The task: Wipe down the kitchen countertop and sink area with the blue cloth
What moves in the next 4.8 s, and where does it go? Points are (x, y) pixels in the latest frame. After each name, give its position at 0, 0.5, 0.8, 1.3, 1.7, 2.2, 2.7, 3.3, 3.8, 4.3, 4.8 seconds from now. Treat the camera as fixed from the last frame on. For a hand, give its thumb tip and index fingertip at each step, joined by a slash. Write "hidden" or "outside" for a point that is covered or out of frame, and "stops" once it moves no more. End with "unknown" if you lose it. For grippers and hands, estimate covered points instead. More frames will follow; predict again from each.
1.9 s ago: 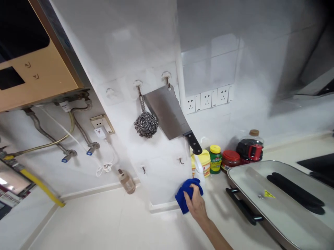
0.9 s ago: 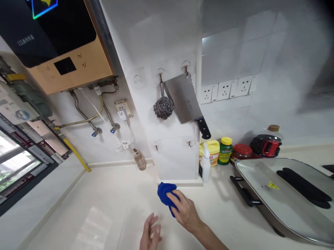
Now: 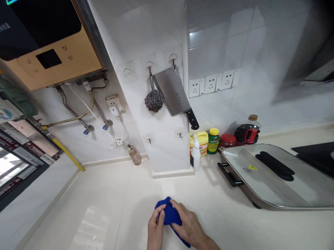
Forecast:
blue cloth: (169, 213) (182, 215) (180, 219) (177, 227) (170, 225) (167, 207) (175, 217) (182, 189) (174, 211) (185, 219) (180, 220)
left hand: (165, 211)/(166, 207) (165, 209)/(159, 200) (174, 222)/(177, 219) (170, 217)/(173, 213) (162, 223)/(161, 213) (151, 194)/(148, 194) (172, 234)/(168, 240) (147, 181)/(147, 182) (155, 240)/(158, 239) (169, 228)/(170, 213) (122, 249)/(122, 237)
right hand: (176, 222)/(169, 203) (185, 213)/(183, 204) (183, 219)/(182, 214) (180, 208)/(180, 217) (184, 214)/(182, 214) (179, 193)/(176, 192) (193, 204)/(190, 201) (211, 175)/(209, 172) (219, 217)/(215, 210) (236, 247)/(228, 233) (230, 239)/(222, 230)

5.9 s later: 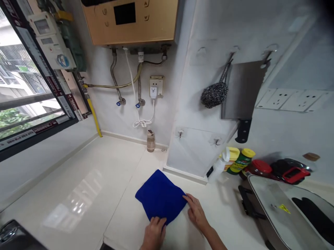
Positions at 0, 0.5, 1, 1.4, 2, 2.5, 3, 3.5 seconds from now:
blue cloth: (161, 197) (164, 196) (217, 240) (234, 203) (207, 226) (198, 213) (201, 217) (187, 206)
left hand: (161, 227)/(166, 219) (157, 209)/(155, 206) (182, 191)/(175, 186) (203, 191)/(194, 185) (180, 218)/(175, 217) (157, 190)/(154, 181) (151, 192)/(149, 183) (150, 192)/(149, 184)
right hand: (191, 210)/(182, 197) (192, 205)/(187, 200) (250, 216)/(238, 206) (289, 247)/(275, 227) outside/(230, 247) (222, 227)/(228, 222) (222, 224)/(224, 222) (182, 206)/(181, 194)

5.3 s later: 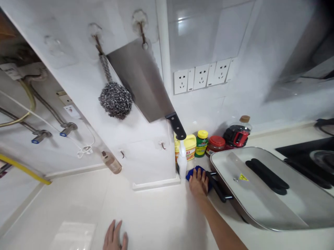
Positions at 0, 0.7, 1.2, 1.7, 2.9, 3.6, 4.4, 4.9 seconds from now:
blue cloth: (198, 178) outside outside (221, 236) (167, 204) (123, 210) outside outside
left hand: (123, 235)/(120, 223) (125, 235)/(121, 221) (119, 242)/(120, 228) (97, 235)/(95, 225) (100, 239)/(96, 225) (100, 240)/(97, 227) (100, 238)/(96, 226) (102, 237)/(98, 225)
right hand: (192, 177)/(195, 169) outside/(191, 241) outside/(279, 245) (206, 227)/(213, 215) (156, 200)/(163, 189) (112, 225)/(113, 208) outside/(238, 244) outside

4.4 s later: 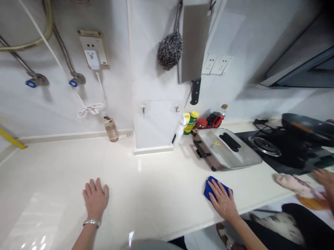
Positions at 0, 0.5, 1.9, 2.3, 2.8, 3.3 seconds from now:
blue cloth: (218, 190) (182, 213) (109, 244) outside (156, 176) (203, 180)
left hand: (105, 186)/(98, 179) (108, 185)/(100, 178) (108, 189)/(100, 181) (109, 190)/(99, 182) (105, 187)/(97, 181) (99, 180)/(92, 173)
right hand: (211, 194)/(208, 182) (173, 223)/(172, 203) outside outside (148, 182)/(146, 172) (194, 179)/(195, 169)

